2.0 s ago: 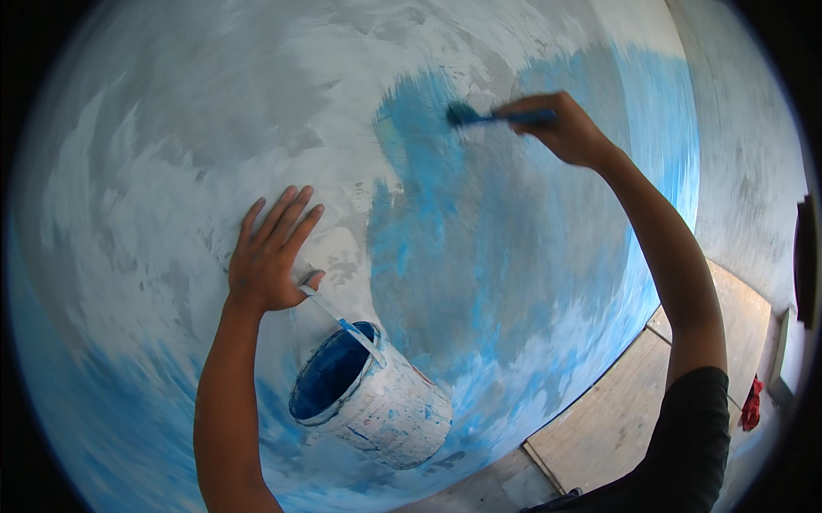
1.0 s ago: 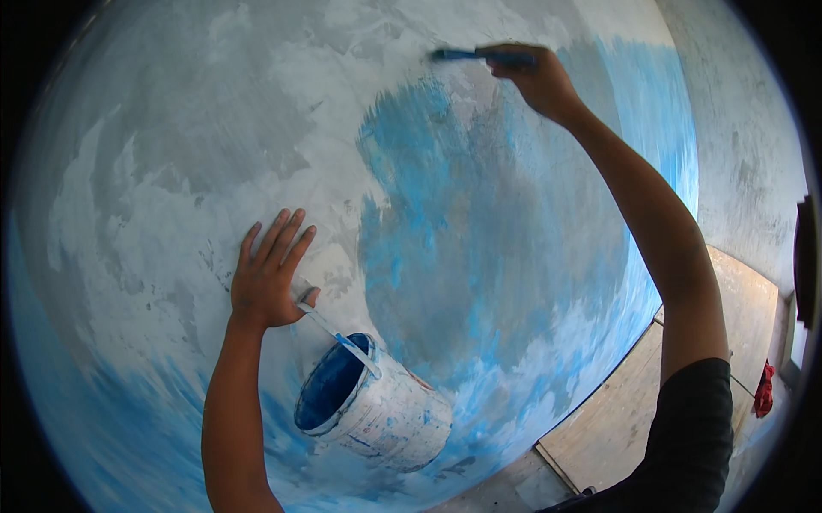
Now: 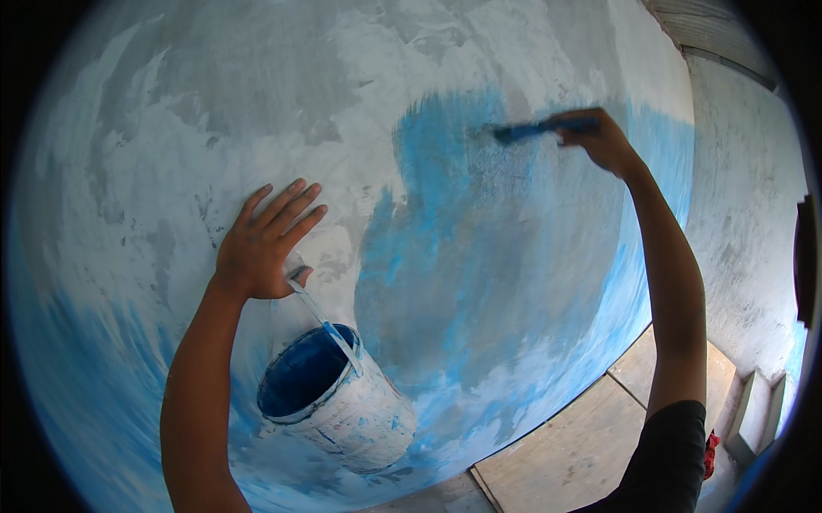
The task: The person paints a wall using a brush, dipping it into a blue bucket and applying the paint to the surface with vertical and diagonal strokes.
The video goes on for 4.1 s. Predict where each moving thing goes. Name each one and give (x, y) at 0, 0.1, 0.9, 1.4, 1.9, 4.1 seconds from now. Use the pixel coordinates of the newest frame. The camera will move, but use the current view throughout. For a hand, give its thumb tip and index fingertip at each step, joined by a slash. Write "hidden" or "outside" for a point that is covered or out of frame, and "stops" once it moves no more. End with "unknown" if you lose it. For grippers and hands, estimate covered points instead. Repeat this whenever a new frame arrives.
white bucket of blue paint: (337, 398) (337, 397) (337, 398) (338, 396) (331, 400) (333, 478)
blue paintbrush: (543, 127) (553, 87) (562, 95) (562, 110) (472, 181) (400, 212)
left hand: (301, 268)/(318, 212) (302, 268)/(319, 212) (302, 267)/(319, 214) (302, 268)/(319, 215) (294, 271)/(313, 216) (257, 413)/(267, 409)
right hand: (556, 133)/(547, 120) (561, 108)/(555, 94) (566, 117)/(561, 103) (571, 118)/(564, 106) (489, 182)/(477, 173) (419, 238)/(400, 228)

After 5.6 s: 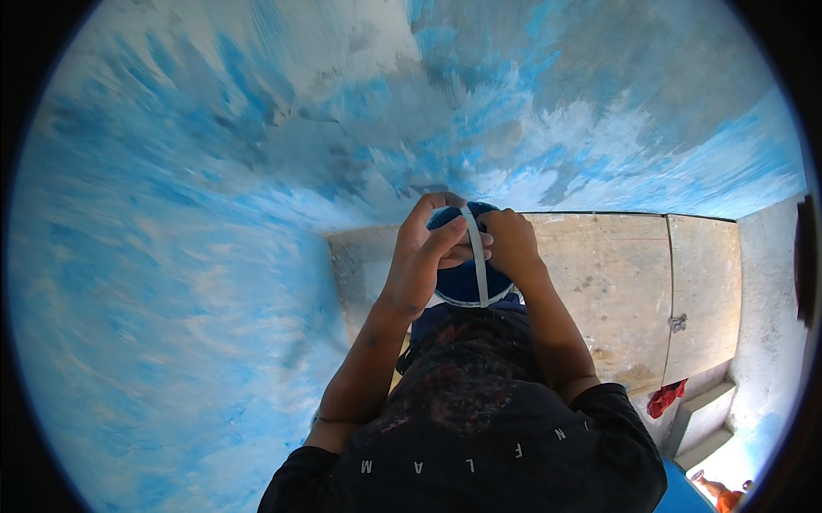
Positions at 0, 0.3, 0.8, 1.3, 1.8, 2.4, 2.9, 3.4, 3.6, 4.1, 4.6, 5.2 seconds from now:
white bucket of blue paint: (470, 263) (460, 274) (430, 240) (364, 188) (282, 176) (228, 114) (281, 78) (332, 38) (328, 43) (333, 44) stops
blue paintbrush: hidden (479, 229) (457, 205) (440, 135) outside hidden hidden hidden hidden hidden hidden hidden
left hand: (458, 217)/(462, 204) (432, 220)/(443, 208) (343, 232)/(367, 218) (240, 177)/(274, 164) unknown
right hand: (484, 236)/(485, 230) (480, 238)/(480, 226) (469, 219)/(469, 202) (456, 146)/(457, 128) outside unknown

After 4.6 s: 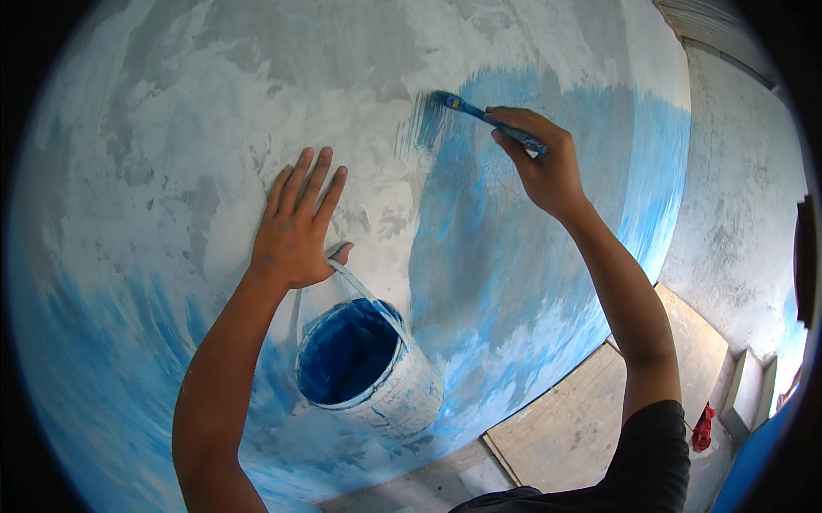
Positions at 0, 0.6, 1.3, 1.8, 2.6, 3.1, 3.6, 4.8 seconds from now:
white bucket of blue paint: (369, 368) (368, 367) (363, 361) (417, 413) (458, 428) (508, 412) (516, 405) (501, 446)
blue paintbrush: (488, 119) (468, 181) (490, 261) (535, 435) (512, 406) (502, 394) (515, 390) (478, 252)
left hand: (339, 245)/(341, 169) (336, 248)/(342, 177) (375, 266)/(380, 248) (445, 347)/(452, 336) (469, 354)/(491, 369) (481, 352)/(499, 364) (470, 382)/(485, 385) (425, 398)/(416, 395)
right hand: (497, 144)/(489, 127) (482, 187)/(471, 174) (505, 272)/(501, 257) (563, 426)/(566, 417) (475, 414)/(480, 407) (503, 402)/(500, 392) (519, 396)/(520, 387) (495, 248)/(487, 232)

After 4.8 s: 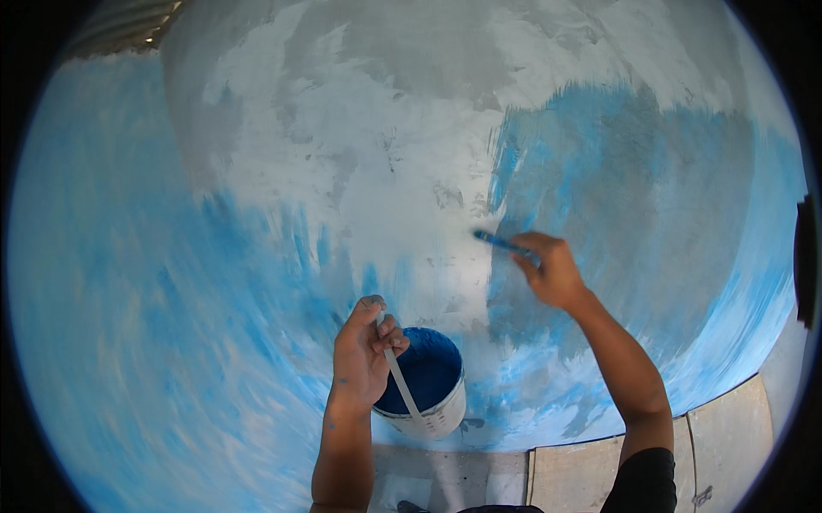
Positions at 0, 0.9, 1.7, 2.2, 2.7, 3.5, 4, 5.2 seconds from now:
white bucket of blue paint: (420, 383) (418, 388) (413, 389) (412, 390) (412, 393) (401, 391) (400, 382) (402, 392)
blue paintbrush: (506, 245) (526, 234) (499, 248) (502, 297) (494, 349) (506, 270) (504, 352) (493, 330)
left hand: (373, 302)/(382, 308) (380, 323)/(387, 331) (388, 335)/(393, 346) (391, 340)/(394, 350) (390, 347)/(393, 356) (399, 345)/(396, 357) (406, 350)/(407, 360) (390, 344)/(394, 356)
right hand: (522, 245)/(519, 229) (542, 240)/(543, 222) (510, 265)/(501, 253) (513, 309)/(505, 298) (504, 355)/(495, 349) (519, 282)/(512, 272) (519, 360)/(507, 354) (502, 351)/(492, 346)

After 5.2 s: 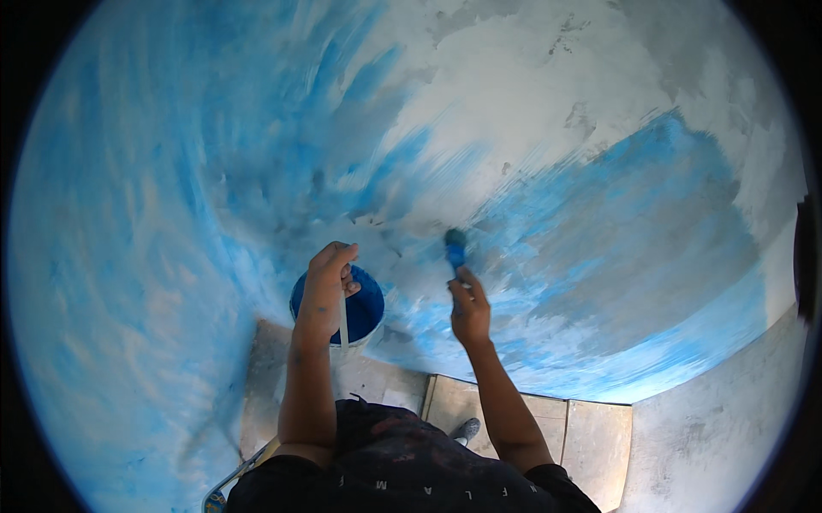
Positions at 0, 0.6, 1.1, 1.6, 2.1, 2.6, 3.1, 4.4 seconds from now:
white bucket of blue paint: (347, 310) (340, 320) (342, 310) (345, 313) (365, 315) (399, 329) (424, 339) (411, 324)
blue paintbrush: (459, 262) (485, 248) (532, 223) (467, 249) (435, 289) (460, 330) (430, 342) (434, 326)
left hand: (349, 245)/(348, 261) (347, 257)/(345, 273) (349, 261)/(344, 275) (356, 261)/(354, 273) (371, 264)/(370, 276) (415, 287)/(413, 298) (438, 300)/(439, 313) (394, 266)/(402, 280)
right hand: (459, 289)/(452, 279) (485, 272)/(478, 260) (517, 251)/(514, 240) (471, 273)/(467, 261) (438, 302)/(437, 293) (476, 323)/(476, 323) (427, 343)/(433, 345) (435, 337)/(441, 325)

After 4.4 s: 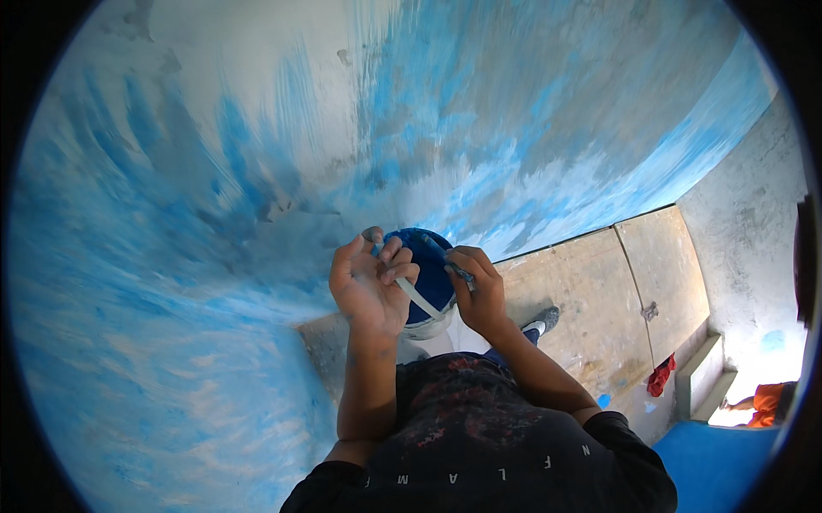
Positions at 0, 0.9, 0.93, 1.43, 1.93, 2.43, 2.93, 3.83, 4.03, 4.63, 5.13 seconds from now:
white bucket of blue paint: (419, 285) (424, 310) (425, 312) (371, 335) (309, 367) (348, 388) (375, 424) (322, 339) (324, 334) (305, 323) (297, 302)
blue paintbrush: (446, 259) (462, 237) (465, 236) hidden hidden hidden hidden outside outside outside (445, 74)
left hand: (355, 236)/(376, 242) (346, 215)/(368, 223) (344, 212)/(367, 220) (179, 51)/(234, 73) unknown
right hand: (454, 269)/(453, 254) (477, 233)/(477, 223) (480, 232)/(481, 219) unknown

